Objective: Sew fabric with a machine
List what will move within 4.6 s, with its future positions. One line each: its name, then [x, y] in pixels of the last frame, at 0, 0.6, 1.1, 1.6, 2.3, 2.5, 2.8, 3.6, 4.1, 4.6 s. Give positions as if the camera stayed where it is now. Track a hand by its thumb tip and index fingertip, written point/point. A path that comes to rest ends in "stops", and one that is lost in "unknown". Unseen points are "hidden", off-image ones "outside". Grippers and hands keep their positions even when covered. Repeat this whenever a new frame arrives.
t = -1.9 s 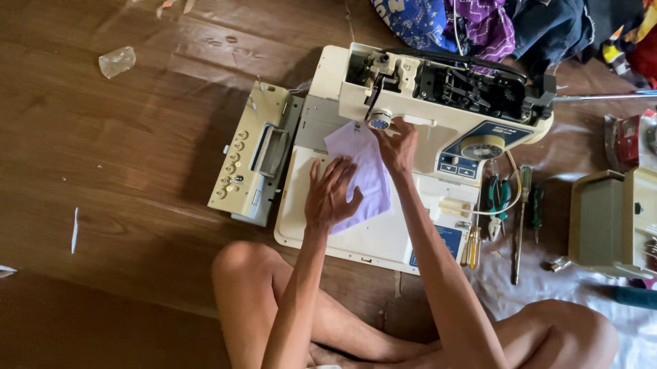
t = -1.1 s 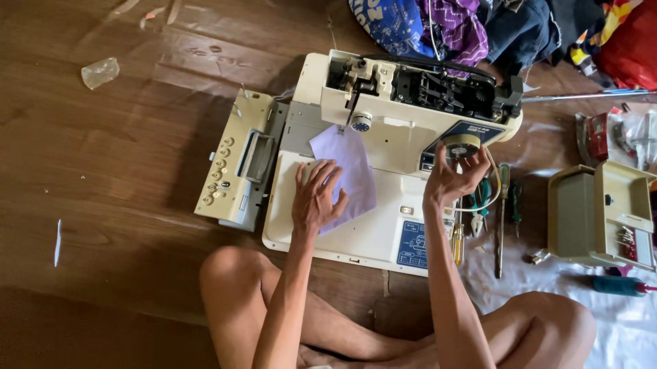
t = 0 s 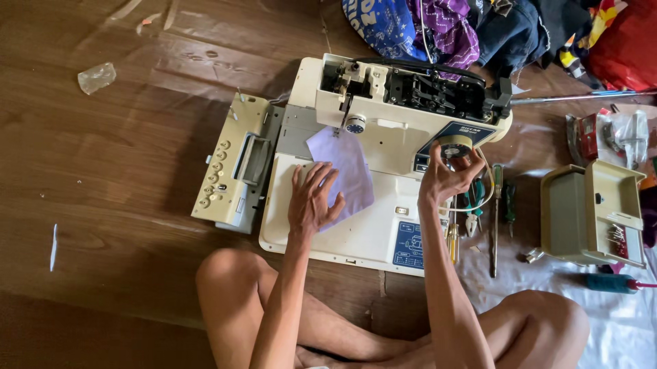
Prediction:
lavender fabric piece: [342, 174] [341, 173] [341, 172] [343, 169] [344, 164] [345, 163] [345, 162] [347, 157] stops
right hand: [438, 144]/[471, 147] [417, 162]/[452, 164] [352, 196]/[354, 183] [357, 195]/[360, 183] [402, 183]/[423, 167] [402, 184]/[423, 167] [402, 186]/[423, 166] [407, 182]/[432, 166] [408, 182]/[424, 167] [408, 184]/[423, 167]

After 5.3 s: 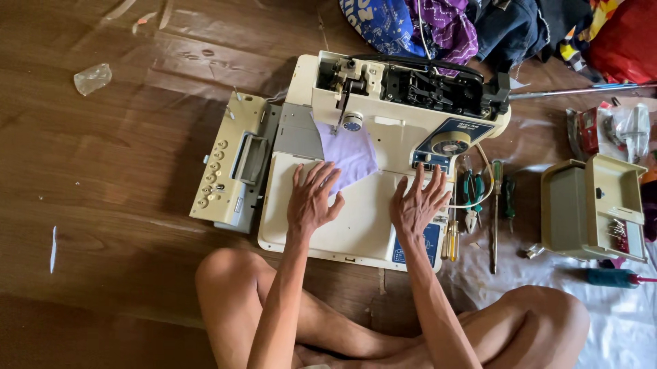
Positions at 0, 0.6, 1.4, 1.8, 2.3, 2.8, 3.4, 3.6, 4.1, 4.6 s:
lavender fabric piece: [346, 149] [347, 147] [348, 144] [350, 143] [350, 142] [352, 140] stops
right hand: [407, 180]/[420, 165] [407, 181]/[421, 164] [409, 178]/[421, 165] [426, 160]/[429, 162] [427, 160]/[428, 161] [423, 162]/[440, 157] [421, 164]/[446, 158] [422, 163]/[445, 159] [421, 164]/[444, 159] [393, 166]/[396, 154]

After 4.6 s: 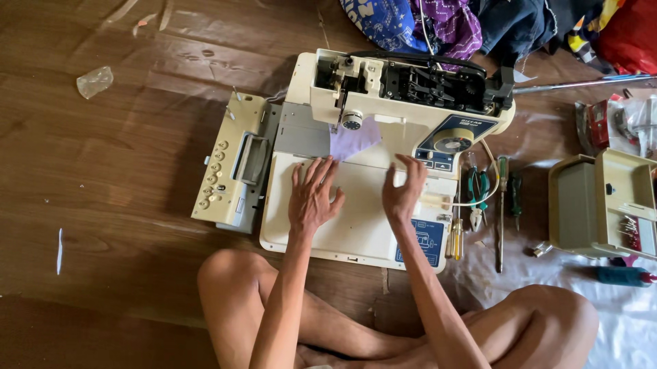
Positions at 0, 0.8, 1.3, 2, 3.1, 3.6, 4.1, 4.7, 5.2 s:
lavender fabric piece: [354, 135] [347, 140] [350, 142] [340, 164] stops
right hand: [394, 164]/[397, 153] [349, 133]/[372, 123] [379, 124]/[380, 120] [379, 121]/[369, 122] [413, 180]/[430, 159] [368, 152]/[382, 135] [349, 132]/[365, 119] [344, 191]/[349, 180] [342, 193]/[346, 181]

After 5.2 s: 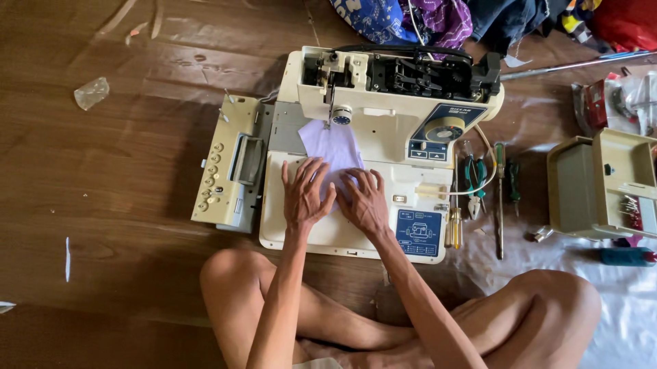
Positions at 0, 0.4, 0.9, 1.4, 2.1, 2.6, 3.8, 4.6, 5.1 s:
lavender fabric piece: [334, 161] [332, 158] [332, 156] [334, 154] [335, 153] [336, 150] [337, 146] stops
right hand: [336, 189]/[340, 177] [335, 191]/[337, 176] [398, 173]/[418, 152] [397, 175]/[417, 152] stops

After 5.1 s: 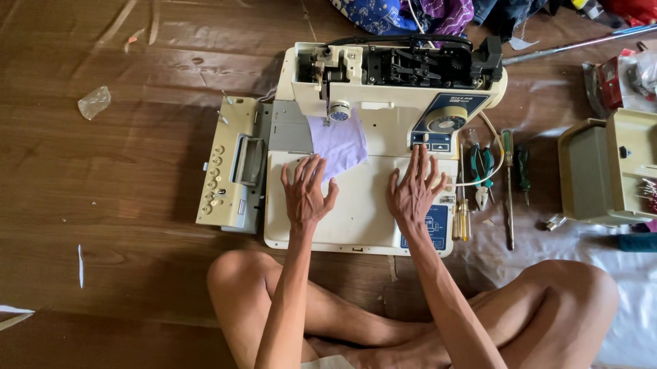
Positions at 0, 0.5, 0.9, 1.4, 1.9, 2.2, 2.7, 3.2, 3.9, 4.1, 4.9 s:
right hand: [398, 174]/[417, 147] [399, 175]/[418, 147] [399, 175]/[417, 147] [399, 175]/[417, 147] [399, 176]/[417, 147] [400, 176]/[417, 147] [399, 175]/[418, 147] [399, 176]/[418, 147] [399, 175]/[417, 147] [399, 175]/[417, 147] [336, 128]/[352, 114]

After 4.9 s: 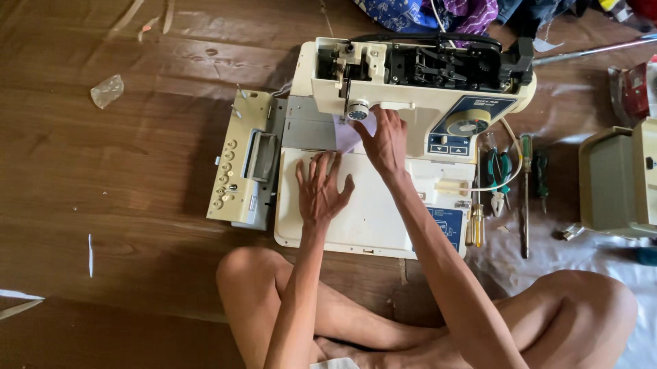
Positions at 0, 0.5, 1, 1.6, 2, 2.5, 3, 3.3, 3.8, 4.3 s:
lavender fabric piece: [352, 129] [352, 127] [352, 127] [356, 126] [358, 125] [357, 125] [354, 135] [353, 155] [353, 167] [353, 168]
right hand: [352, 125]/[369, 111] [363, 133]/[380, 109] [385, 112]/[381, 103] [346, 161]/[349, 141] [367, 162]/[365, 148] [408, 168]/[437, 144] [360, 169]/[368, 144] [356, 180]/[361, 189] [386, 106]/[372, 109] [369, 115]/[361, 115]

